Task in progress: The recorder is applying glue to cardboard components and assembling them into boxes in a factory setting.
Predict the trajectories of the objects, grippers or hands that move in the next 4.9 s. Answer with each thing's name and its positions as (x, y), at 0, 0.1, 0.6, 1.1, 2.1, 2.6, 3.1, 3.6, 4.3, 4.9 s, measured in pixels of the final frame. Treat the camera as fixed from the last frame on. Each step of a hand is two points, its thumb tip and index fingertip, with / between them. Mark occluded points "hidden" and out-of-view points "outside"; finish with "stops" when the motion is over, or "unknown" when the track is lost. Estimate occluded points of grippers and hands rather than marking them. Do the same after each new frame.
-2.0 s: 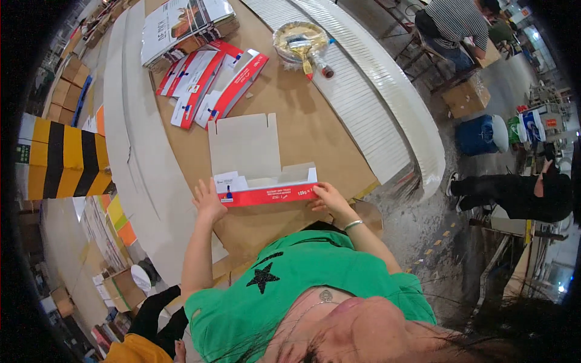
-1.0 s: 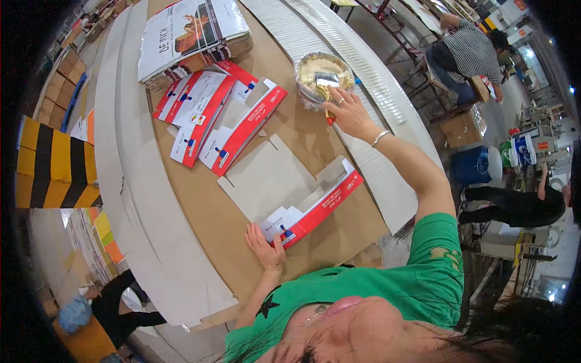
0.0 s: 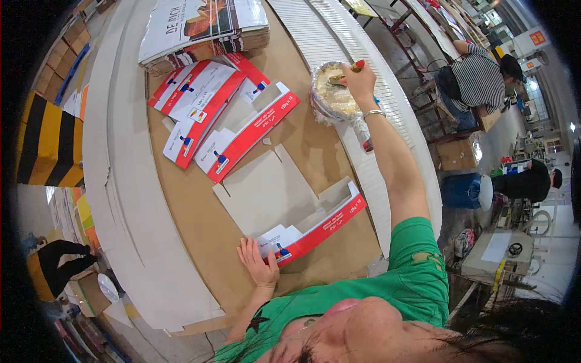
red and white display carton: (295, 218) (296, 218) (297, 218) (296, 221) (287, 212) (300, 212) (310, 203) (306, 188) (306, 197) (366, 213)
glue brush with red-tipped handle: (346, 75) (348, 74) (357, 80) (368, 83) (400, 171) (411, 218) (409, 267) (399, 300) (391, 304) (386, 284)
left hand: (270, 252)/(255, 241) (270, 252)/(255, 241) (270, 251)/(256, 241) (272, 251)/(258, 241) (278, 242)/(263, 234) (297, 244)/(272, 221) (309, 229)/(286, 207) (287, 226)/(268, 205) (296, 247)/(290, 237) (320, 250)/(301, 227)
right hand: (345, 64)/(352, 68) (346, 65)/(352, 69) (356, 72)/(363, 76) (369, 68)/(370, 77) (401, 84)/(403, 81) (450, 228)/(441, 213) (436, 266)/(427, 260) (430, 296)/(419, 291) (418, 301)/(409, 295) (388, 287)/(388, 283)

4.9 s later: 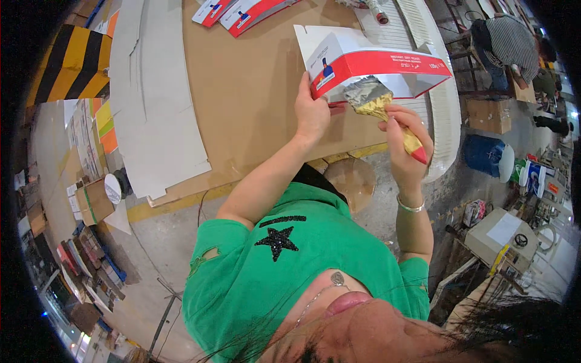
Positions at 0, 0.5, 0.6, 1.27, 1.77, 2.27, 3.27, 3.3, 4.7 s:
red and white display carton: (372, 65) (368, 63) (368, 62) (369, 60) (373, 57) (374, 55) (374, 57) (375, 57) (348, 44)
glue brush with red-tipped handle: (386, 111) (367, 100) (371, 99) (379, 95) (378, 94) (373, 90) (381, 86) (378, 85) (483, 170)
left hand: (320, 95)/(304, 71) (325, 94)/(308, 70) (325, 93)/(308, 69) (328, 89)/(310, 64) (326, 85)/(309, 59) (323, 80)/(307, 54) (335, 84)/(316, 58) (336, 84)/(317, 58) (296, 76)/(297, 61)
right hand: (390, 123)/(390, 117) (374, 111)/(375, 102) (376, 110)/(377, 102) (380, 105)/(381, 96) (380, 106)/(380, 97) (378, 101)/(378, 92) (384, 94)/(385, 85) (382, 94)/(383, 85) (508, 208)/(501, 192)

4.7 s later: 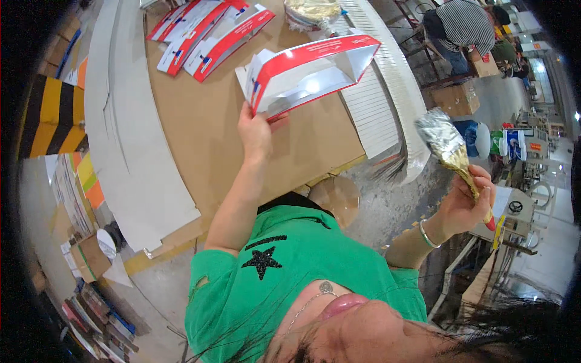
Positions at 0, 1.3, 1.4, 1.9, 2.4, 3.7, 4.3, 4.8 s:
red and white display carton: (309, 71) (256, 118) (254, 117) (254, 116) (257, 112) (248, 98) (269, 123) (266, 137)
glue brush with red-tipped handle: (456, 162) (439, 158) (437, 164) (434, 175) (431, 175) (432, 172) (446, 174) (416, 104)
left hand: (265, 111)/(264, 96) (240, 164)/(215, 131) (242, 159)/(217, 123) (230, 134)/(206, 118) (267, 163)/(243, 129) (228, 173)/(223, 133) (247, 172)/(242, 134) (232, 152)/(219, 138)
right hand: (488, 190)/(477, 177) (472, 180)/(461, 166) (470, 184)/(459, 170) (461, 194)/(451, 182) (458, 194)/(447, 182) (457, 194)/(449, 179) (468, 197)/(460, 183) (434, 115)/(433, 106)

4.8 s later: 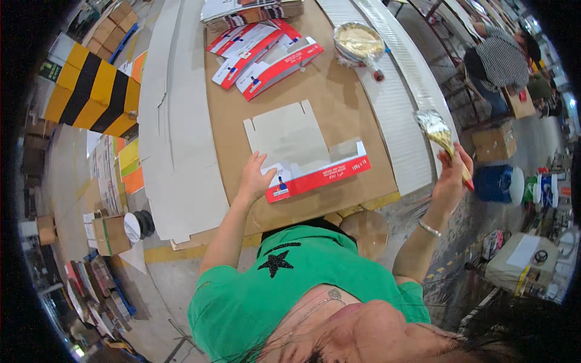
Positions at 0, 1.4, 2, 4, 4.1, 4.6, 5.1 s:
glue brush with red-tipped handle: (443, 142) (377, 51) stops
red and white display carton: (289, 34) (289, 34) (289, 34) (245, 68) (245, 71) (265, 86) (264, 84)
red and white display carton: (241, 48) (239, 44) (236, 45) (205, 53) stops
left hand: (273, 171)/(263, 156) (234, 85)/(217, 76) (230, 84)/(219, 70) (248, 68)/(238, 59) (251, 72)/(239, 62) (266, 77)/(254, 67) (262, 75)/(251, 65)
right hand: (460, 153)/(460, 145) (307, 73)/(311, 73) (406, 228)/(406, 229) (284, 99)/(279, 67) (283, 98)/(280, 63) (289, 95)/(283, 69) (289, 90)/(287, 74)

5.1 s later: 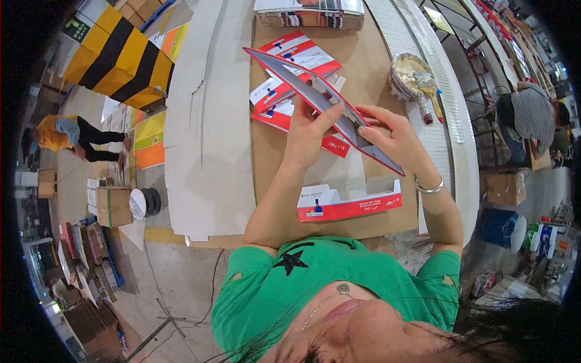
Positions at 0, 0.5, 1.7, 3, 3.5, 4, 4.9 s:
red and white display carton: (325, 107) (322, 105) (321, 97) (355, 79) (358, 82) (371, 95) (378, 123)
left hand: (339, 108)/(324, 89) (331, 105)/(319, 86) (314, 83)/(323, 72) (368, 78)/(352, 61) (372, 83)/(356, 69) (380, 79)/(367, 70) (402, 81)/(401, 98)
right hand: (362, 132)/(359, 111) (364, 128)/(359, 112) (362, 121)/(359, 104) (362, 97)/(394, 75) (370, 98)/(397, 79) (421, 113)/(460, 90) (398, 131)/(390, 110)

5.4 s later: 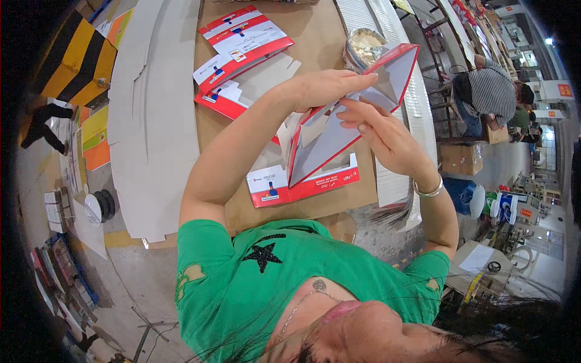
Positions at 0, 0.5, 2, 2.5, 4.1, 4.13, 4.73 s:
red and white display carton: (345, 118) (349, 121) (415, 141) (412, 328) (460, 253) (461, 251) (453, 227)
left hand: (375, 77)/(365, 88) (376, 81)/(365, 93) (481, 118)/(447, 101) (433, 334)/(424, 322) (464, 251)/(460, 251) (463, 250)/(460, 249) (454, 228)/(452, 226)
right hand: (365, 125)/(348, 105) (387, 116)/(368, 96) (472, 289)/(473, 255) outside/(375, 356) (458, 270)/(453, 269) (458, 269)/(453, 267) (441, 252)/(439, 253)

